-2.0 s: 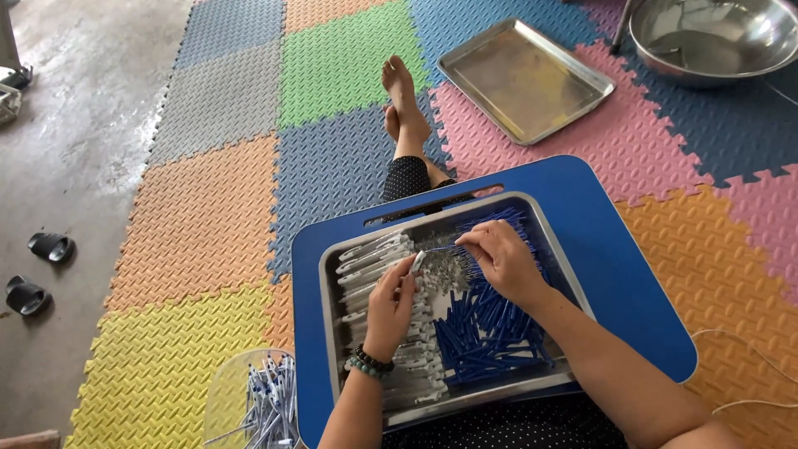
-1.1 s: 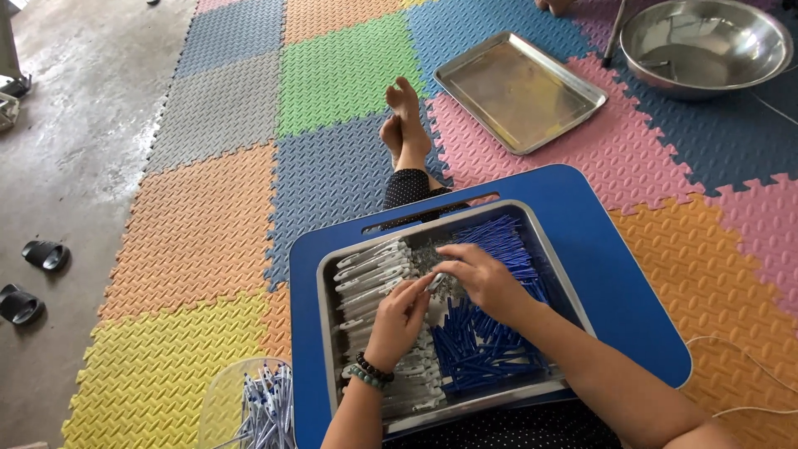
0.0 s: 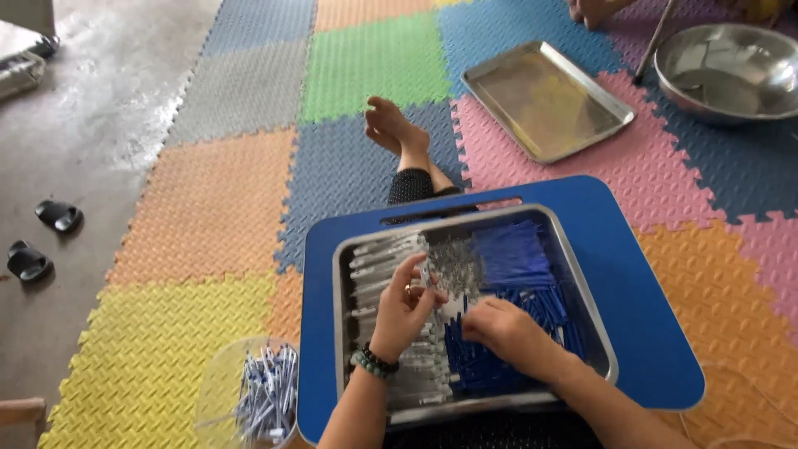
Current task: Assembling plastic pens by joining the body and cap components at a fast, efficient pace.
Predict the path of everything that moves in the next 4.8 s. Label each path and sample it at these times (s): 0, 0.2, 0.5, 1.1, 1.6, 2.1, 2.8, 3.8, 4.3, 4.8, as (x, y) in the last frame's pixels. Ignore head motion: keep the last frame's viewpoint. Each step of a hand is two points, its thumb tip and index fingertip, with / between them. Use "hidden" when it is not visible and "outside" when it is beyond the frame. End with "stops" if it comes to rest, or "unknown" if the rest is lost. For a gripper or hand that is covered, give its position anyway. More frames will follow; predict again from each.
white pen barrel: (423, 279) (426, 276) (443, 284) (434, 278) (438, 279) (442, 279) (443, 278) (445, 281) (281, 285) hidden
blue pen cap piece: hidden (478, 294) (475, 273) (464, 252) (459, 264) (465, 263) (467, 267) hidden hidden hidden
left hand: (428, 290)/(421, 253) (432, 289)/(424, 249) (446, 301)/(444, 264) (431, 289)/(436, 271) (432, 287)/(436, 273) (430, 288)/(439, 269) (432, 287)/(436, 278) (434, 291)/(436, 283) (285, 302)/(278, 288) (267, 334)/(256, 320)
right hand: (458, 335)/(464, 331) (475, 301)/(473, 293) (473, 284)/(468, 266) (470, 260)/(461, 254) (466, 263)/(466, 261) (476, 255)/(468, 242) (471, 256)/(470, 260) (465, 268)/(465, 284) (469, 300)/(472, 295) (475, 301)/(477, 296)

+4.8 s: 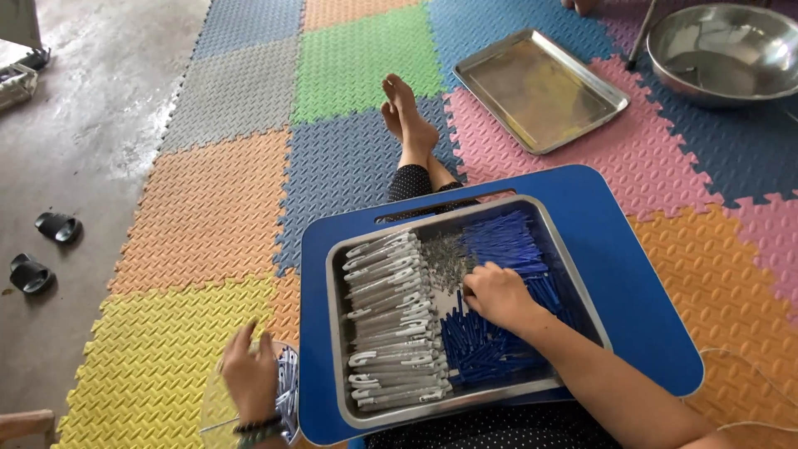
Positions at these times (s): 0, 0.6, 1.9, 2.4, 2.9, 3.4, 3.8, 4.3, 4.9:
white pen barrel: hidden (390, 285) (429, 274) (424, 266) (427, 266) (438, 276) (392, 265) (427, 273) (436, 279)
thin blue ink refill: hidden hidden (480, 241) (476, 236) (462, 248) hidden hidden hidden hidden
left hand: (268, 337)/(256, 324) (378, 301)/(380, 293) (422, 289)/(430, 277) (412, 284)/(418, 268) (413, 284)/(420, 269) (422, 291)/(431, 275) (392, 279)/(396, 264) (416, 285)/(423, 273) (422, 292)/(429, 278)
right hand: (471, 296)/(474, 290) (467, 287)/(461, 279) (488, 244)/(486, 246) (489, 237)/(486, 235) (480, 246)/(472, 243) (470, 259)/(456, 256) (454, 297)/(457, 304) (465, 265)/(458, 258) (471, 259)/(471, 249)

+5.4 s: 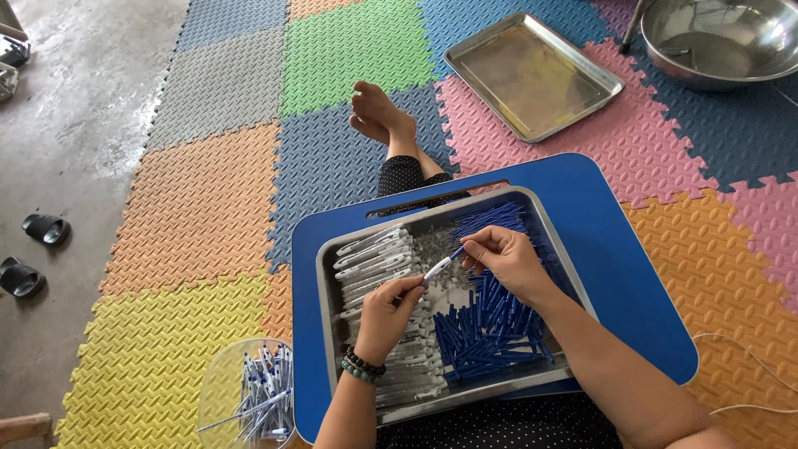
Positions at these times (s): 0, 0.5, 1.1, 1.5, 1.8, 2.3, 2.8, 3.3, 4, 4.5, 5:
white pen barrel: (431, 273) (433, 271) (435, 273) (433, 274) (434, 274) (284, 297) hidden hidden hidden hidden hidden
white pen barrel: hidden hidden hidden hidden hidden hidden hidden (369, 269) (441, 299) (439, 289) (409, 286)
left hand: (420, 287)/(422, 279) (420, 289)/(422, 279) (424, 288)/(425, 282) (423, 290)/(423, 282) (422, 288)/(424, 281) (285, 315)/(282, 304) (319, 286)/(316, 273) (359, 283)/(354, 275) (447, 294)/(445, 277) (441, 295)/(441, 277) (409, 288)/(401, 259)
right hand: (468, 245)/(463, 241) (456, 254)/(452, 256) (455, 258)/(453, 269) (456, 259)/(449, 260) (455, 259)/(450, 264) (447, 297)/(439, 291) (448, 295)/(451, 293) (454, 275)/(446, 264) (452, 262)/(453, 253) (453, 274)/(447, 273) (497, 261)/(497, 256)

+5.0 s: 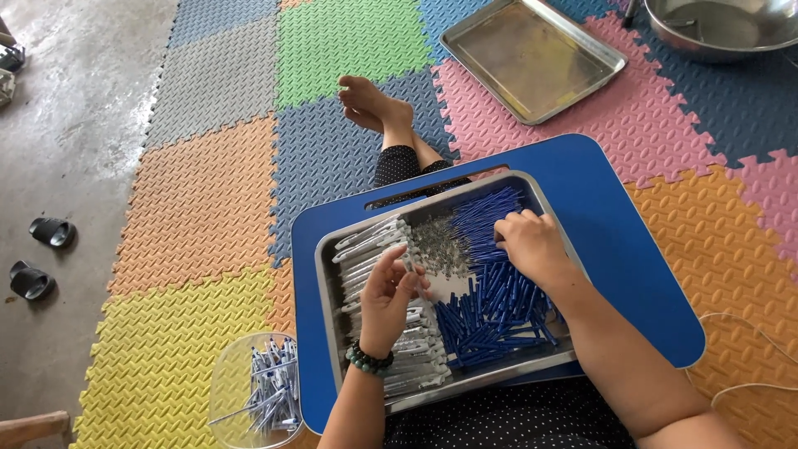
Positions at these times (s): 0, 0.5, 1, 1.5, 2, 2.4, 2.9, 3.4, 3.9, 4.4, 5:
white pen barrel: (413, 272) (425, 276) (432, 278) (435, 274) (426, 267) (402, 266) (418, 264) (423, 265) (433, 271) (434, 268) (438, 263)
thin blue ink refill: hidden (458, 240) (451, 246) (448, 254) hidden hidden hidden hidden hidden hidden hidden
blue pen cap piece: hidden hidden hidden hidden hidden (487, 279) (459, 233) (445, 248) (454, 259) (453, 257) hidden
left hand: (413, 274)/(403, 246) (425, 277)/(422, 249) (435, 282)/(432, 254) (434, 283)/(435, 257) (428, 277)/(426, 248) (404, 270)/(396, 241) (419, 270)/(419, 249) (421, 273)/(425, 254) (428, 277)/(433, 264) (427, 278)/(431, 266) (422, 277)/(424, 269)
right hand: (502, 245)/(501, 239) (473, 231)/(462, 231) (474, 236)/(453, 237) (475, 234)/(456, 239) (459, 247)/(445, 240) (490, 280)/(488, 279) (465, 242)/(459, 237) (461, 246)/(453, 245) (458, 248)/(466, 260) (462, 253)/(462, 255) (465, 245)/(466, 255)

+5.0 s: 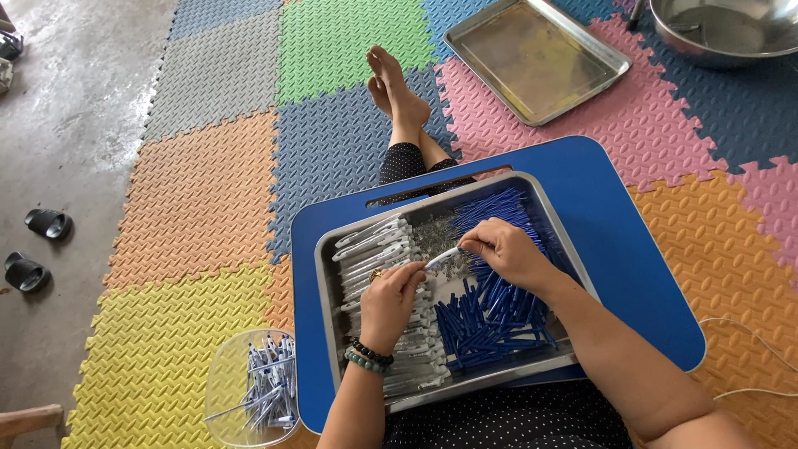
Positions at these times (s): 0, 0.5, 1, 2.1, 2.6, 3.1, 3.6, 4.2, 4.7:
white pen barrel: hidden hidden hidden hidden (367, 240) (389, 242) (442, 277) (449, 276) (413, 262)
left hand: (421, 274)/(423, 265) (427, 275)/(429, 266) (433, 277)/(434, 267) (282, 299)/(277, 289) (347, 265)/(344, 257) (366, 254)/(356, 250) (446, 277)/(449, 265) (448, 282)/(450, 265) (418, 270)/(411, 232)
right hand: (465, 242)/(466, 252) (462, 242)/(471, 258) (463, 233)/(482, 266) (449, 270)/(444, 261) (451, 269)/(448, 264) (451, 256)/(449, 250) (458, 244)/(459, 234) (454, 260)/(453, 259) (504, 241)/(500, 235)

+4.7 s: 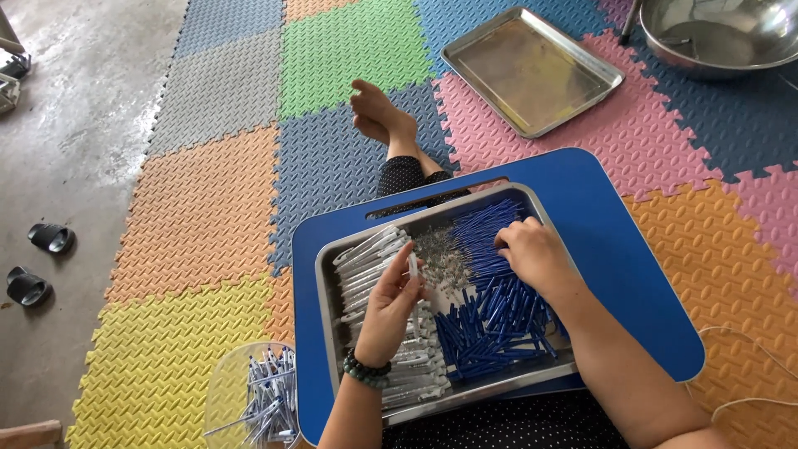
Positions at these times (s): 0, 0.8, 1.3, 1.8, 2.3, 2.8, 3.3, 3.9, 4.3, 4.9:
white pen barrel: (413, 272) (416, 269) (425, 273) (413, 270) (412, 264) (414, 264) (416, 267) (422, 279) (474, 250) (447, 269)
thin blue ink refill: hidden (475, 240) (446, 259) hidden hidden hidden hidden hidden hidden hidden
blue pen cap piece: hidden hidden hidden hidden hidden (452, 316) (444, 251) (449, 260) (498, 238) (464, 261)
left hand: (417, 279)/(410, 242) (409, 276)/(416, 265) (417, 280)/(425, 269) (405, 275)/(415, 259) (403, 276)/(409, 259) (407, 276)/(413, 260) (408, 276)/(414, 262) (415, 287)/(424, 270) (460, 263)/(469, 247) (434, 280)/(441, 270)
right hand: (502, 251)/(499, 245) (490, 243)/(483, 239) (468, 249)/(454, 250) (459, 264)/(452, 259) (462, 318)/(464, 312) (467, 323)/(468, 316) (465, 263)/(458, 255) (466, 255)/(458, 252) (515, 239)/(507, 231) (471, 262)/(467, 255)

